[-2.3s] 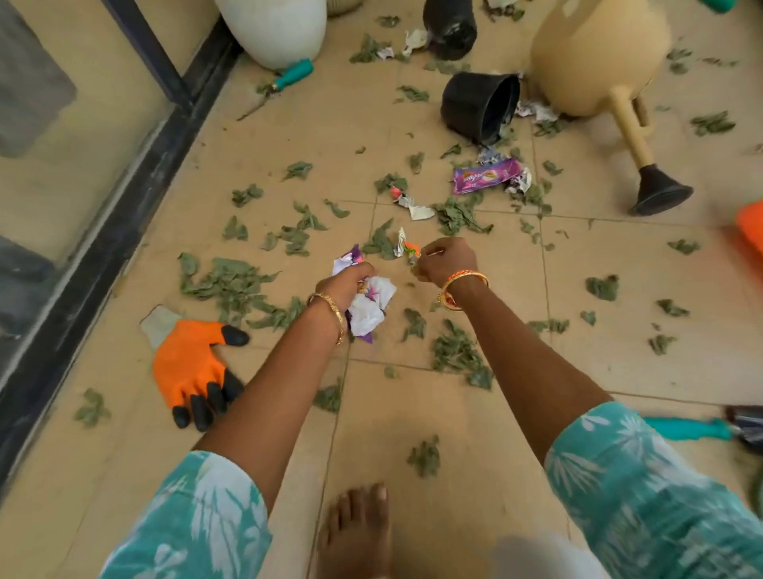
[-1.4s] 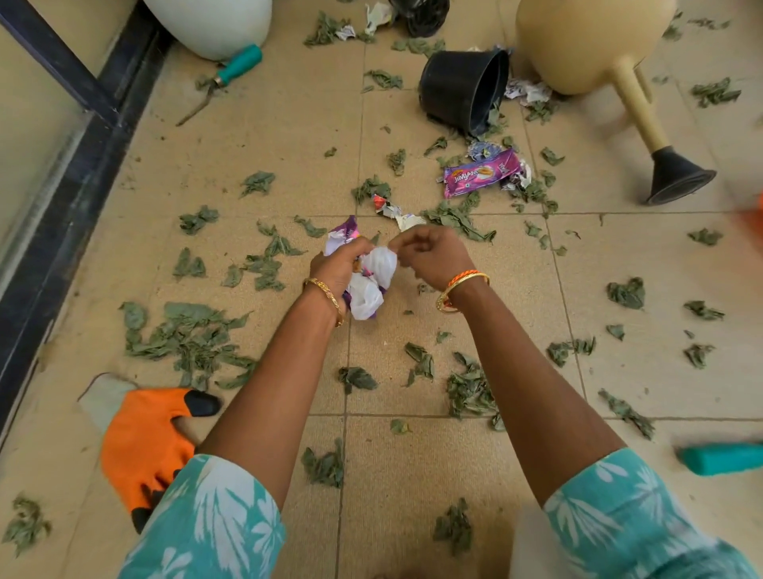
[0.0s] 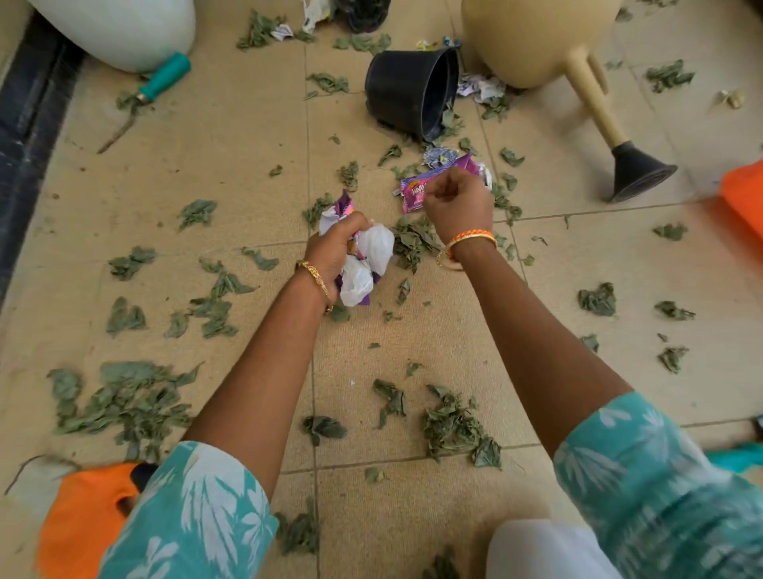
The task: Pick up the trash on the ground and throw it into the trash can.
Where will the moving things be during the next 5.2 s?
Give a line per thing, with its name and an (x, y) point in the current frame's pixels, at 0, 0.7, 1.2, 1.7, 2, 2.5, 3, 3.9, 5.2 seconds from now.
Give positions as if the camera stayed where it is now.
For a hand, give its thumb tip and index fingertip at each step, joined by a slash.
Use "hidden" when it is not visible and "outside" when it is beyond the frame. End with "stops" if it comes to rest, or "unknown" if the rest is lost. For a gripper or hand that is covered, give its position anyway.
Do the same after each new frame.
bunch of white and purple wrappers: (360, 257) (364, 260) (393, 252) (406, 237) (411, 232) (375, 228) (410, 237) (659, 260) (510, 141)
pink snack wrapper: (432, 185) (420, 198) (413, 258) (431, 249) (439, 244) (406, 234) (440, 256) (666, 301) (523, 167)
crumpled black and white wrapper: (484, 175) (484, 175) (484, 175) (477, 172) (450, 227) hidden hidden hidden hidden
crumpled blue printed wrapper: (440, 158) (440, 158) (440, 158) (440, 158) (440, 158) (434, 165) (480, 181) hidden hidden
beige watering can: (539, 29) (539, 29) (539, 29) (539, 29) (539, 29) (539, 29) (539, 29) (539, 29) outside
left hand: (379, 224)/(369, 229) (370, 232)/(379, 218) (402, 236)/(390, 240) (419, 216)/(415, 221) (434, 205)/(433, 215) (379, 199)/(378, 215) (434, 203)/(438, 213) (716, 235)/(693, 237) (546, 100)/(515, 123)
right hand: (436, 199)/(430, 190) (446, 204)/(440, 191) (467, 210)/(461, 200) (480, 167)/(472, 168) (441, 207)/(441, 208) (453, 170)/(433, 155) (490, 195)/(491, 180) (755, 269)/(752, 270) (623, 126)/(637, 130)

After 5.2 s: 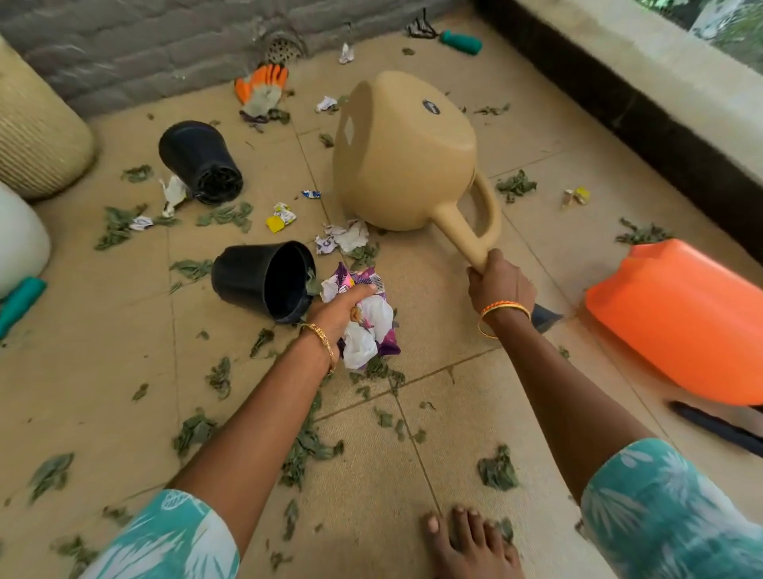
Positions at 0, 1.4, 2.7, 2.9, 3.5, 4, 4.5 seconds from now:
bunch of white and purple wrappers: (365, 320) (287, 356) (301, 299) (302, 297) (300, 300) (289, 300) (287, 298)
pink snack wrapper: (386, 340) (314, 370) (324, 319) (326, 317) (326, 323) (313, 318) (315, 311)
beige watering can: (405, 153) (497, 134) stops
crumpled white paper: hidden (343, 234) (315, 284) (317, 281) (309, 292) (299, 290) (297, 290)
small printed paper scrap: (325, 242) (325, 242) (325, 242) (325, 228) (306, 261) hidden hidden
white tissue scrap: (352, 236) (352, 236) (352, 236) (352, 236) (352, 236) (324, 239) (294, 254)
left hand: (381, 285)/(371, 290) (293, 326)/(290, 324) (307, 265)/(304, 274) (305, 263)/(305, 275) (310, 269)/(321, 269) (295, 272)/(299, 278) (289, 272)/(299, 274)
right hand: (477, 266)/(492, 262) (309, 256)/(291, 249) (340, 218)/(340, 219) (331, 231)/(341, 223) (314, 263)/(312, 260) (340, 247)/(331, 239) (311, 270)/(305, 267)

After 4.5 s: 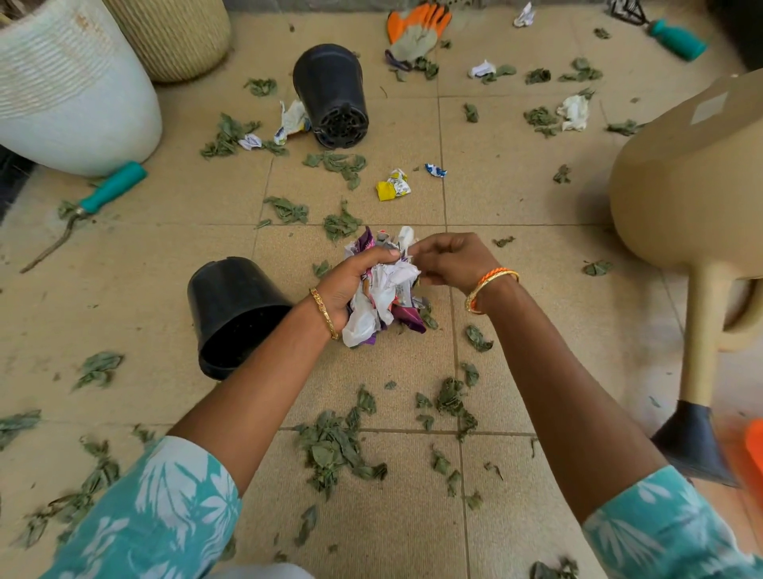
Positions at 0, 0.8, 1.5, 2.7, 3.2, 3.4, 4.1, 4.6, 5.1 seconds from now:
bunch of white and purple wrappers: (383, 289) (348, 320) hidden hidden hidden hidden hidden hidden hidden
pink snack wrapper: (408, 315) (404, 350) hidden hidden hidden hidden hidden hidden hidden
left hand: (393, 259)/(408, 269) (305, 248)/(345, 246) unknown
right hand: (416, 264)/(410, 258) (377, 220)/(338, 224) unknown

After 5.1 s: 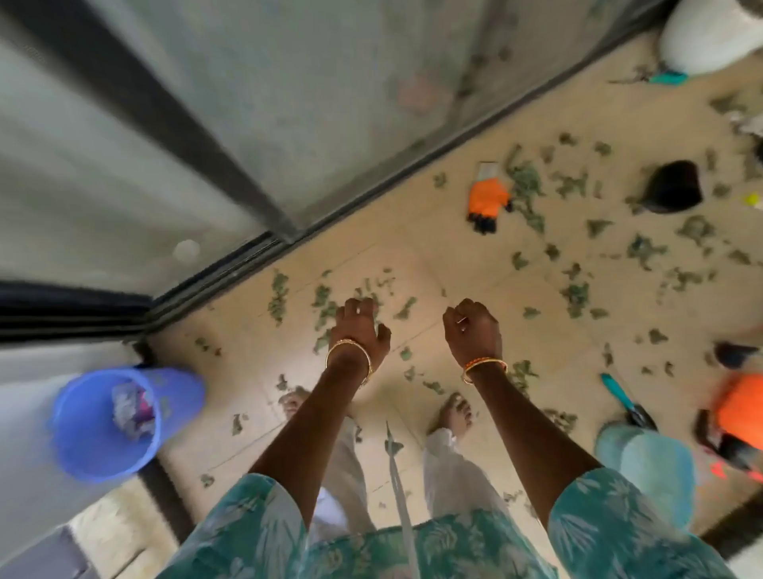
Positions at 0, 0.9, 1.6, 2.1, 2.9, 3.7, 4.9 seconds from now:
small blue candy wrapper: outside outside outside outside hidden (733, 177) hidden
yellow and white candy wrapper: (755, 201) (755, 201) (755, 201) (755, 201) hidden (745, 200) (716, 145)
left hand: (388, 323)/(380, 301) (746, 245)/(756, 212) outside outside outside (750, 175)/(756, 175) (734, 137)/(727, 139)
right hand: (460, 315)/(461, 324) outside outside outside outside (751, 202)/(751, 201) (754, 143)/(757, 126)

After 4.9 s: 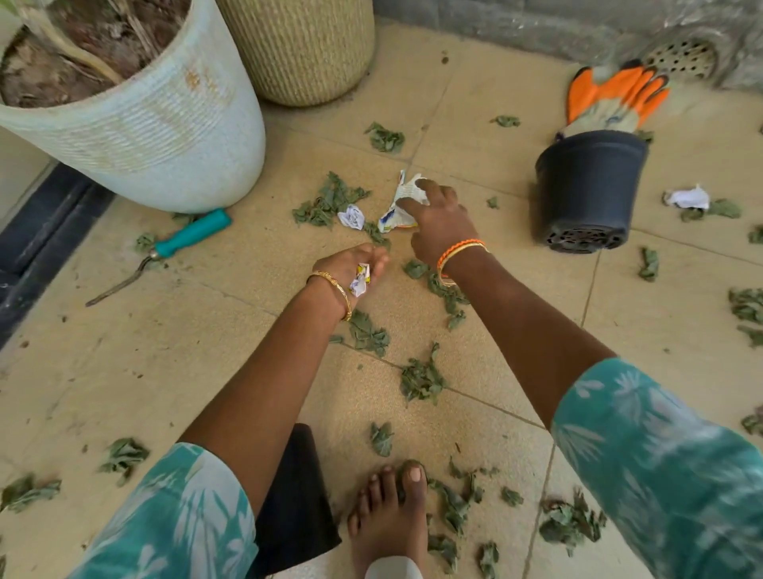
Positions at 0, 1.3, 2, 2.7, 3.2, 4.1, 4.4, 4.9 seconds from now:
white, yellow and blue wrapper: (404, 203) hidden (424, 293) (616, 276) (657, 289) (690, 312) outside outside
small white paper ball: (351, 217) (349, 217) (439, 267) hidden hidden hidden hidden hidden
crumpled white paper: (688, 198) (688, 198) (688, 198) (684, 199) (734, 192) (704, 305) outside hidden
right hand: (423, 232)/(407, 202) (353, 215)/(359, 206) (451, 272)/(452, 269) (709, 214)/(705, 184) (754, 173)/(749, 186) outside outside outside

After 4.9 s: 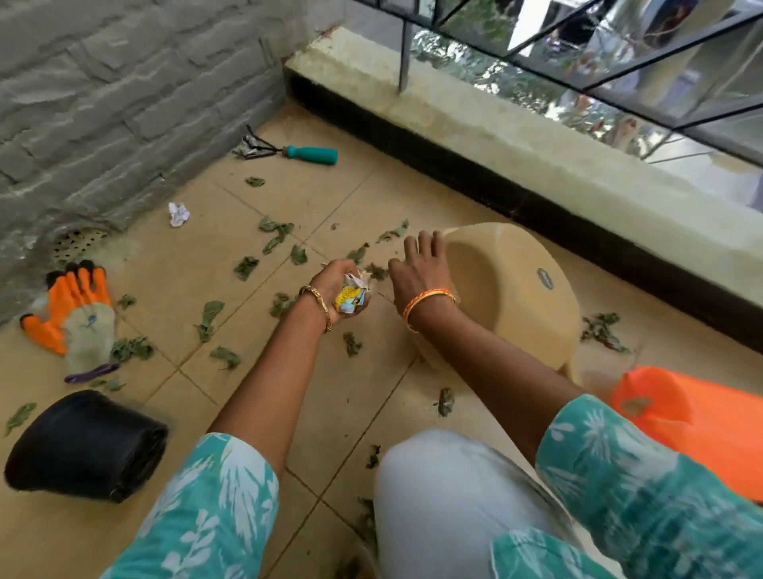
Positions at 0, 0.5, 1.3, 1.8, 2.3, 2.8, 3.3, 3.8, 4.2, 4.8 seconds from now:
beige watering can: (503, 298) (553, 308) (447, 285) (438, 268) stops
white, yellow and blue wrapper: (349, 297) (373, 291) (414, 219) (506, 252) (515, 254) (514, 250) (307, 230) (215, 251) (214, 251) (226, 234)
crumpled cream plastic scrap: (360, 282) (387, 280) (429, 207) (536, 233) (548, 236) (544, 239) (322, 210) (227, 234) (225, 237) (236, 220)
small yellow wrapper: hidden hidden (638, 301) (613, 297) (624, 283) (609, 202) hidden hidden hidden hidden
teal-handled hand rake: (294, 153) (294, 153) (294, 153) (294, 153) (294, 153) (294, 153) (294, 153) (294, 153) (293, 159) (291, 171)
left hand: (358, 278)/(357, 280) (384, 271)/(378, 274) (432, 194)/(435, 199) (537, 227)/(542, 229) (542, 231)/(548, 235) (563, 208)/(559, 216) (323, 186)/(316, 202) (211, 215)/(217, 231) (215, 212)/(217, 232) (224, 195)/(225, 219)
right hand: (402, 278)/(403, 262) (460, 246)/(475, 231) (509, 252)/(540, 278) (610, 310)/(611, 295) (626, 293)/(621, 289) (587, 216)/(578, 219) (368, 164)/(366, 167) (286, 163)/(282, 155) (306, 159)/(311, 154) (289, 175)/(291, 167)

